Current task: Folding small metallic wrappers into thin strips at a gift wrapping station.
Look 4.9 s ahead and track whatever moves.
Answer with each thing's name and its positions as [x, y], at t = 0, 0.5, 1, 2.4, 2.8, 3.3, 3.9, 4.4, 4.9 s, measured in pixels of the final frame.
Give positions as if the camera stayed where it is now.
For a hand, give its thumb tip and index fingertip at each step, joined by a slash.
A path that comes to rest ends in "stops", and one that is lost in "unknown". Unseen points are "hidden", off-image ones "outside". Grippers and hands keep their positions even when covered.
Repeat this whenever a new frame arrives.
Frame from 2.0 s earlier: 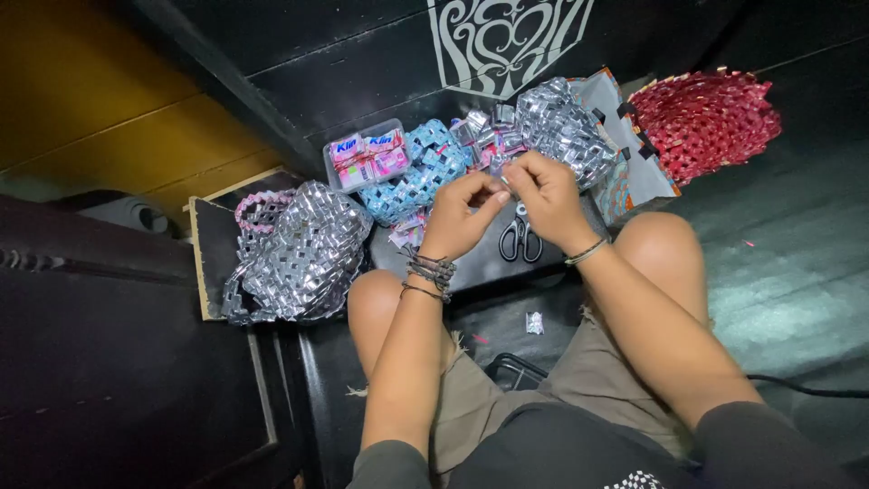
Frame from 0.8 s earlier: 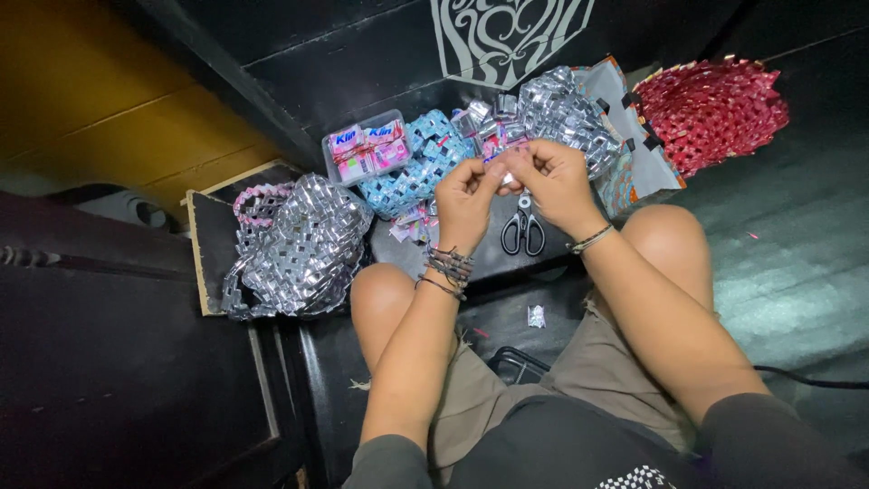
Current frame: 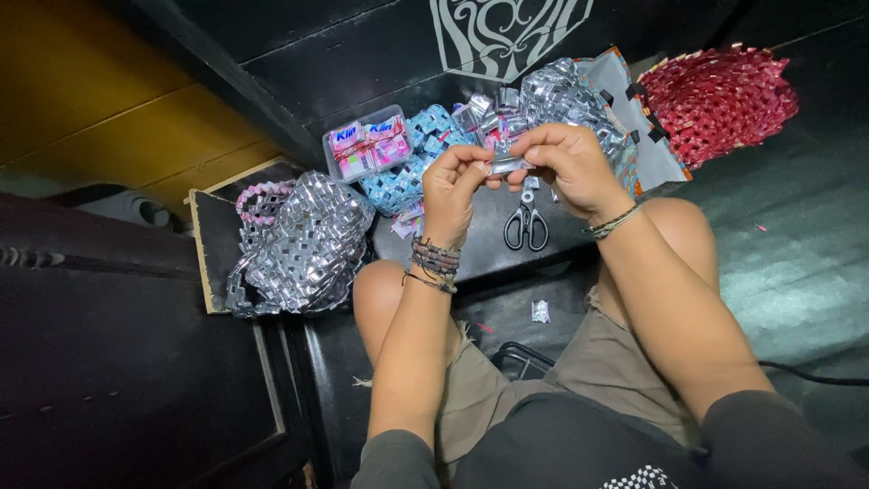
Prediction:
left hand: [485, 164]/[488, 153] [499, 162]/[499, 151] [492, 158]/[499, 167] [493, 156]/[496, 152] [497, 159]/[497, 155] [484, 153]/[496, 154] [488, 153]/[497, 163] [496, 157]/[501, 166] [485, 153]/[493, 158]
right hand: [529, 152]/[517, 146] [523, 163]/[510, 160] [514, 152]/[508, 148] [525, 137]/[519, 160] [501, 157]/[502, 163] [514, 144]/[507, 165] [510, 147]/[510, 157] [507, 146]/[509, 155] [517, 143]/[510, 151]

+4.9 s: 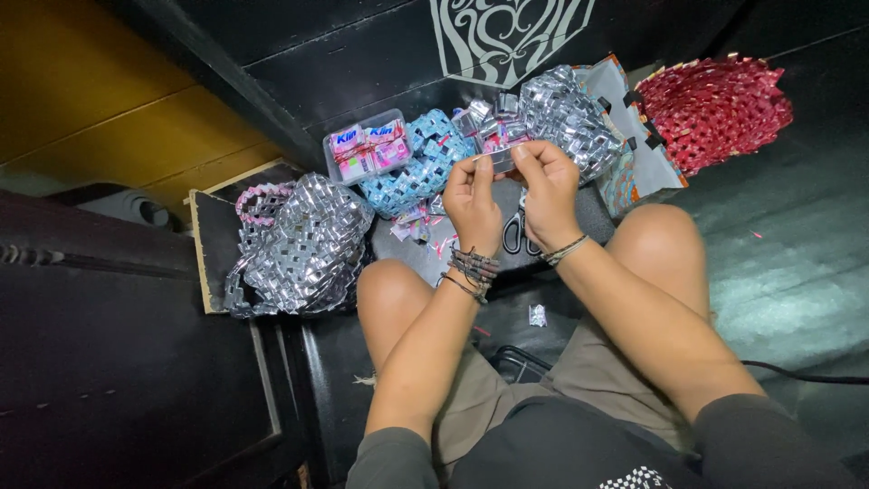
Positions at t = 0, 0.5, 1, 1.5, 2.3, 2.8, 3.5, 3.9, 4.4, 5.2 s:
small silver foil wrapper: [500, 159] [490, 153] [502, 156] [491, 155] [498, 164] [498, 153] [494, 164] [491, 177] [504, 179] [511, 179]
left hand: [484, 158]/[492, 163] [476, 158]/[478, 161] [494, 164]/[499, 162] [483, 163]/[489, 170] [491, 162]/[498, 174] [496, 167]/[498, 167] [493, 172]/[496, 158] [478, 171]/[477, 152] [495, 171]/[488, 168] [498, 169]/[499, 172]
right hand: [516, 148]/[509, 156] [504, 165]/[509, 133] [528, 145]/[523, 141] [516, 148]/[501, 142] [516, 162]/[515, 166] [516, 153]/[515, 168] [511, 158]/[512, 180] [490, 204]/[503, 183] [524, 176]/[510, 137] [504, 162]/[513, 166]

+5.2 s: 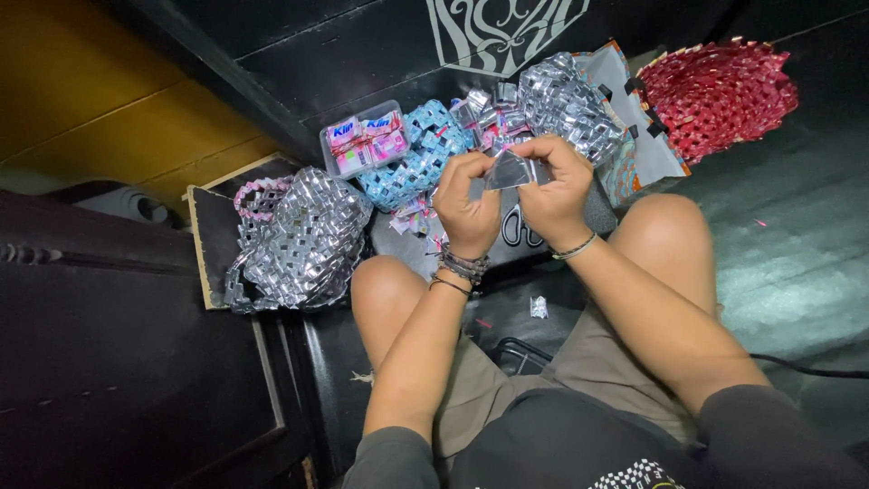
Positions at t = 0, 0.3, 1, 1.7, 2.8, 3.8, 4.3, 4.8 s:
small silver foil wrapper: [511, 170] [512, 174] [514, 178] [503, 164] [500, 145] [502, 151] [491, 153] [488, 154]
left hand: [497, 159]/[498, 162] [512, 172]/[502, 173] [518, 191]/[502, 186] [488, 164]/[488, 184] [492, 153]/[490, 146] [490, 154]/[493, 152] [473, 154]/[480, 156] [488, 155]/[487, 153]
right hand: [503, 153]/[512, 156] [505, 164]/[510, 159] [521, 189]/[525, 177] [520, 171]/[518, 168] [518, 143]/[517, 131] [498, 150]/[500, 145] [504, 146]/[506, 147] [497, 150]/[498, 150]

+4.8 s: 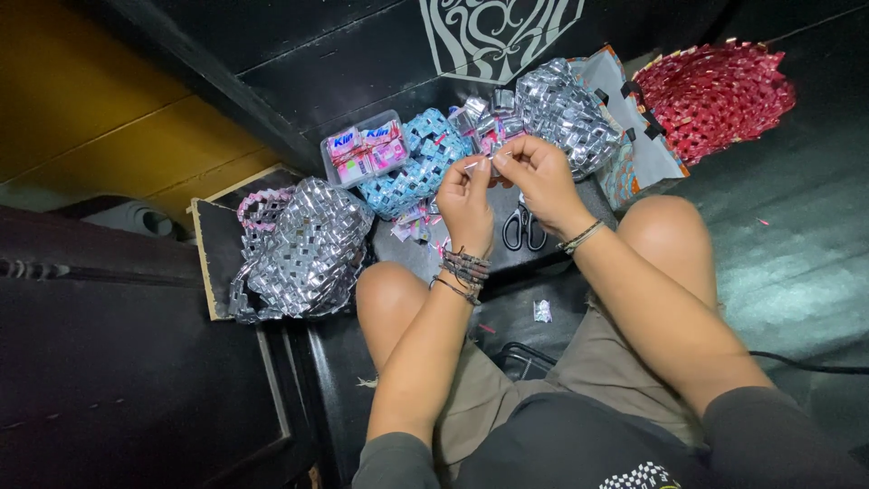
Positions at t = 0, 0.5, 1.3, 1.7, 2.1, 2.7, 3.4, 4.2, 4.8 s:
small silver foil wrapper: [486, 160] [495, 155] [503, 148] [494, 150] [496, 165] [501, 164] stops
left hand: [485, 161]/[485, 159] [491, 159]/[487, 158] [462, 153]/[479, 158] [490, 164]/[487, 162] [492, 168]/[490, 163] [484, 168]/[489, 158] [480, 177]/[485, 174] [491, 166]/[493, 158] [488, 172]/[492, 161]
right hand: [495, 156]/[496, 156] [504, 153]/[505, 150] [527, 136]/[525, 133] [510, 153]/[519, 135] [507, 162]/[503, 151] [524, 159]/[513, 144] [534, 165]/[526, 159] [518, 161]/[510, 146] [525, 162]/[515, 152]

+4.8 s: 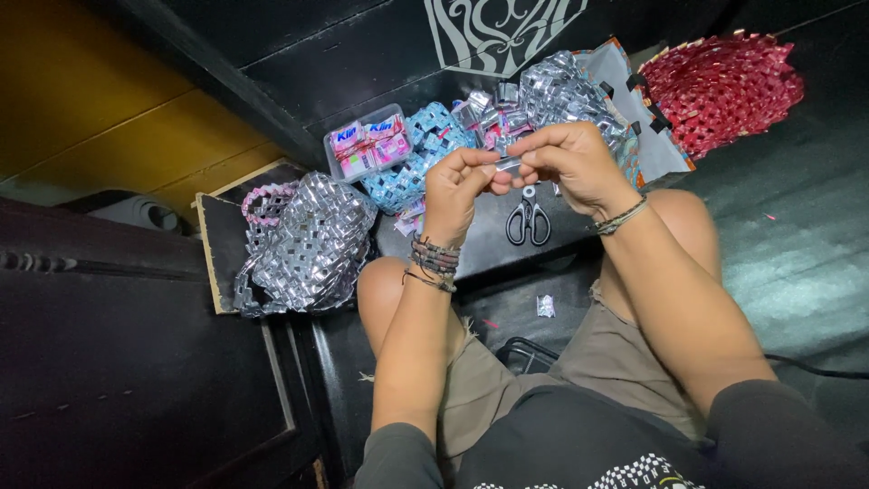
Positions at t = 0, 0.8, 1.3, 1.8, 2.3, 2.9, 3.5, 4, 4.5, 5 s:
small silver foil wrapper: [508, 163] [509, 170] [516, 169] [505, 164] [511, 162] [516, 161] [517, 153] [528, 151] [518, 152] [515, 154]
left hand: [491, 166]/[494, 154] [486, 175]/[494, 175] [505, 171]/[511, 175] [496, 168]/[504, 177] [496, 170]/[499, 177] [507, 168]/[514, 186] [506, 164]/[516, 183] [517, 169]/[528, 183] [507, 164]/[520, 183] [507, 165]/[520, 182]
right hand: [528, 155]/[518, 145] [540, 162]/[526, 164] [539, 163]/[524, 170] [517, 159]/[512, 159] [522, 145]/[524, 154] [521, 140]/[528, 154] [510, 144]/[521, 159] [534, 122]/[539, 158] [516, 130]/[526, 160] [514, 139]/[522, 161]

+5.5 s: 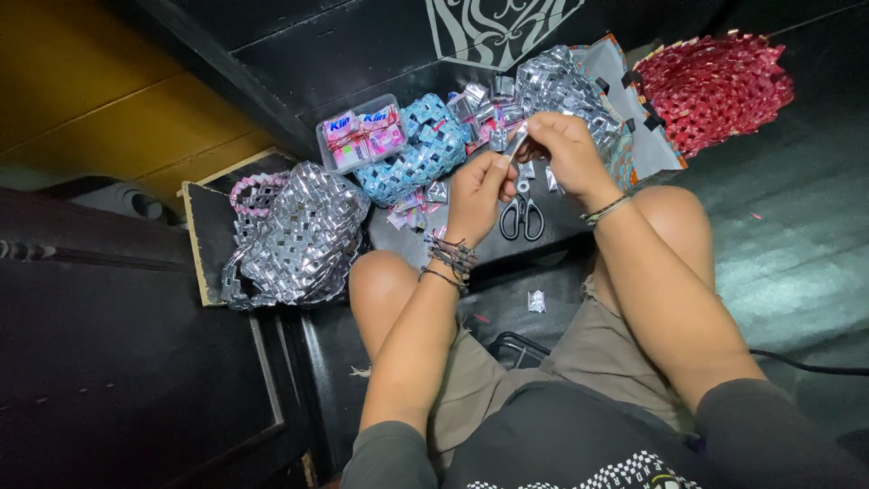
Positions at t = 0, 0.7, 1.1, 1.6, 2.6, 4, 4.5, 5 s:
small silver foil wrapper: [516, 141] [505, 139] [498, 146] [505, 153] [500, 153] [501, 145] stops
left hand: [502, 160]/[515, 180] [488, 148]/[493, 158] [489, 148]/[488, 144] [487, 156]/[491, 144] [489, 157]/[496, 157] [488, 148]/[492, 150] stops
right hand: [533, 122]/[520, 138] [530, 131]/[519, 109] [511, 148]/[504, 135] [526, 145]/[516, 134] [532, 150]/[517, 153] [515, 136]/[516, 138] [511, 134]/[512, 136] [521, 124]/[519, 135]

